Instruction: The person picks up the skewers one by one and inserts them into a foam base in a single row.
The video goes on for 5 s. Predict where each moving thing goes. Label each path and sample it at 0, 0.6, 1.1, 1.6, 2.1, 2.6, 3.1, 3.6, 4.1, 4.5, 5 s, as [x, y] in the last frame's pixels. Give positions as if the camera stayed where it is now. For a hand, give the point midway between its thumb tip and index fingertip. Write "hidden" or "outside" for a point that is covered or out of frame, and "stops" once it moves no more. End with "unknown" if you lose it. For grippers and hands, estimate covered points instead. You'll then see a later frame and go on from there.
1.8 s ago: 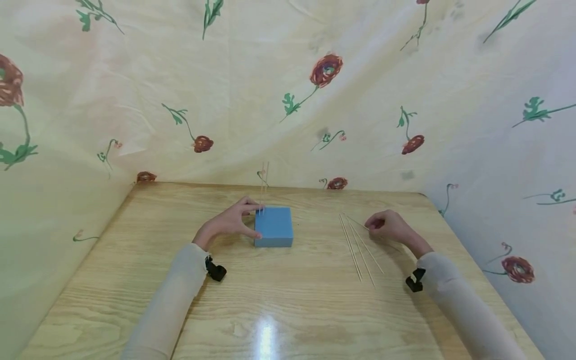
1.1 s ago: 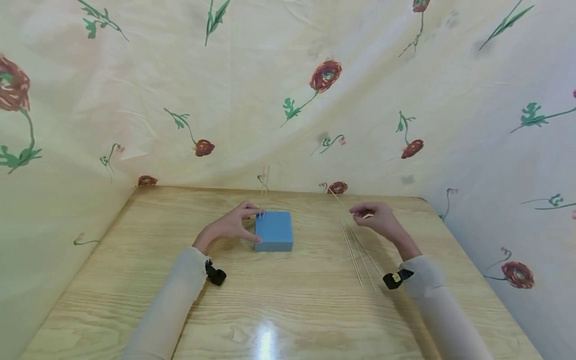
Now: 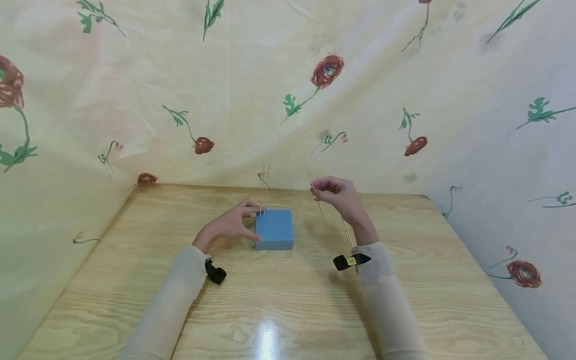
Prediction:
thin wooden skewer: [314, 189] [292, 178] [283, 182] [280, 185] [279, 185] [276, 185] [274, 186] stops
right hand: [322, 189] [301, 181] [291, 185] [288, 187] [286, 187] [283, 188] [282, 189] stops

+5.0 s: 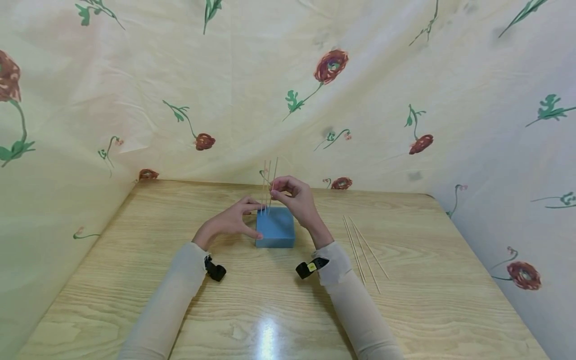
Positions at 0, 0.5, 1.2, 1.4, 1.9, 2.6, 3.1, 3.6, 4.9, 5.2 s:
right hand: [280, 188] [279, 189] [278, 190] [278, 191] [279, 191] [279, 191] [279, 191] [280, 192] [315, 201] [332, 208]

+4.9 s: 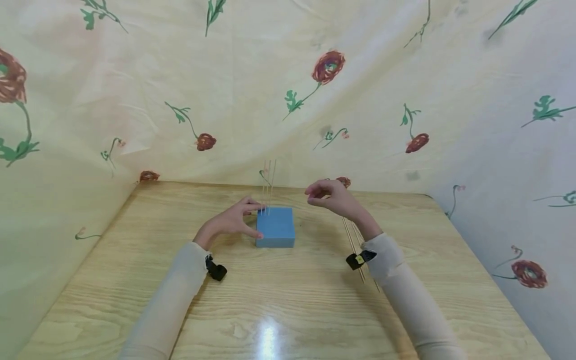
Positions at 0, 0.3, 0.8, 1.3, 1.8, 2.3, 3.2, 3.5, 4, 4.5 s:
right hand: [316, 198] [332, 205] [355, 217] [367, 228] [367, 235] [368, 234] [371, 231] stops

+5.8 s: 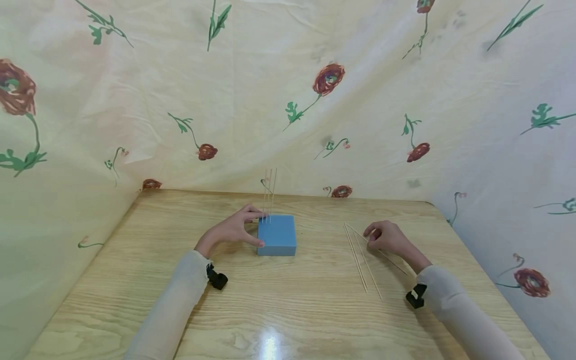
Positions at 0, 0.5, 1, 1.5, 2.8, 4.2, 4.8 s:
thin wooden skewer: [378, 250] [378, 249] [377, 249] [377, 248] [370, 233] [342, 199] [330, 187]
right hand: [376, 242] [379, 244] [378, 245] [377, 244] [374, 229] [351, 198] [340, 187]

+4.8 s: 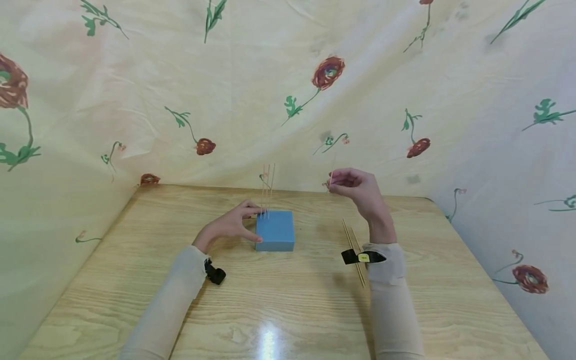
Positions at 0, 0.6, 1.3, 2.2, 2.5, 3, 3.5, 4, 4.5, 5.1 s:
thin wooden skewer: [329, 183] [313, 177] [299, 183] [282, 187] [278, 189] stops
right hand: [339, 182] [320, 181] [307, 184] [289, 188] [287, 189] stops

